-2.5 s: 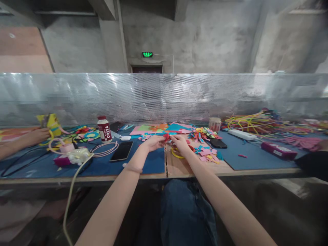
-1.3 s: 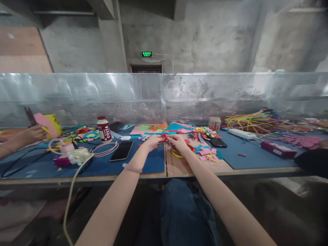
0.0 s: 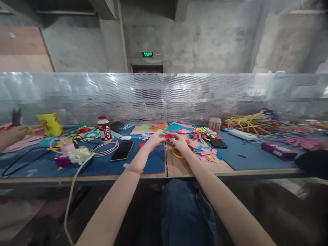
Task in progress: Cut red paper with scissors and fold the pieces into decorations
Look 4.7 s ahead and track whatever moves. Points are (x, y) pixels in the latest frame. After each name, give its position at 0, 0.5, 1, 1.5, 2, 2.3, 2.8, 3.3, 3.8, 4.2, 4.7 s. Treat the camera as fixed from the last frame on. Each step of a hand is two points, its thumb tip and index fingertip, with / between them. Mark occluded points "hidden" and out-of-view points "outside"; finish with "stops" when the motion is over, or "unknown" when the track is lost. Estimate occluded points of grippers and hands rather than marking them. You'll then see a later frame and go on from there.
right hand: (169, 139)/(168, 136) (170, 137)/(169, 138) (171, 137)/(170, 139) stops

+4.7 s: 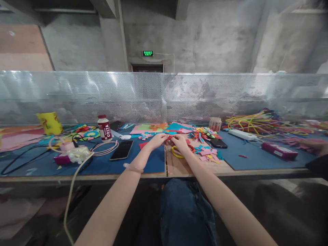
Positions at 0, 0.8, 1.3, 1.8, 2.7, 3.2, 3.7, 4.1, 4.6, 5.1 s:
right hand: (171, 138)/(171, 140) (170, 136)/(171, 139) (170, 137)/(172, 139) (172, 134)/(172, 136) (171, 136)/(171, 139) (171, 137)/(169, 137) (169, 138)/(166, 136) (169, 141)/(165, 137) (170, 142)/(165, 137) (172, 135)/(170, 134)

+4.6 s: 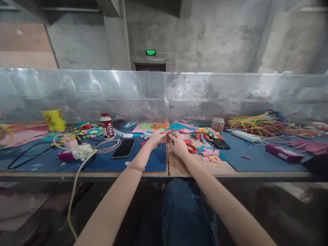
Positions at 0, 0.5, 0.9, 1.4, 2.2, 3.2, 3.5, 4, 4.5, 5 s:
right hand: (172, 141)/(167, 136) (174, 135)/(173, 133) stops

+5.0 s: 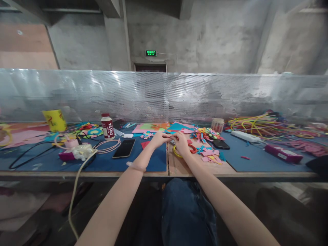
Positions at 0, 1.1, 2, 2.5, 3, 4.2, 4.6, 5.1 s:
small red paper piece: (170, 137) (170, 136) (171, 136) (171, 137) (170, 137) (169, 135) (169, 135) (167, 130)
left hand: (172, 140)/(172, 140) (172, 137)/(171, 138) (172, 138)/(172, 138) (172, 138)/(172, 138) (171, 137)/(171, 138) (171, 136)/(171, 138) (172, 134)/(170, 135) (168, 130)/(167, 131)
right hand: (172, 136)/(171, 139) (172, 135)/(172, 139) (173, 135)/(174, 141) (172, 136)/(174, 141) (172, 134)/(174, 141) (171, 136)/(170, 139) (171, 134)/(172, 139) (169, 133)/(166, 131)

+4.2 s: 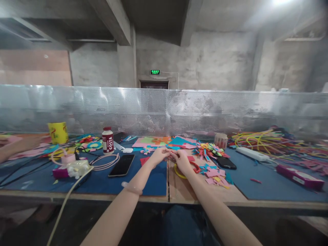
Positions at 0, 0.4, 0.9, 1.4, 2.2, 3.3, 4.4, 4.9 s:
left hand: (173, 153)/(172, 154) (173, 151)/(171, 151) (169, 146)/(168, 147) (170, 145)/(170, 145) (171, 146)/(170, 146) (172, 146)/(172, 148) (169, 146)/(170, 147) (169, 145)/(168, 148)
right hand: (173, 153)/(172, 155) (173, 150)/(174, 156) (170, 149)/(168, 146) (172, 148)/(170, 144) (173, 148)/(172, 147) (173, 147)/(172, 148) (172, 149)/(170, 148) (171, 150)/(168, 148)

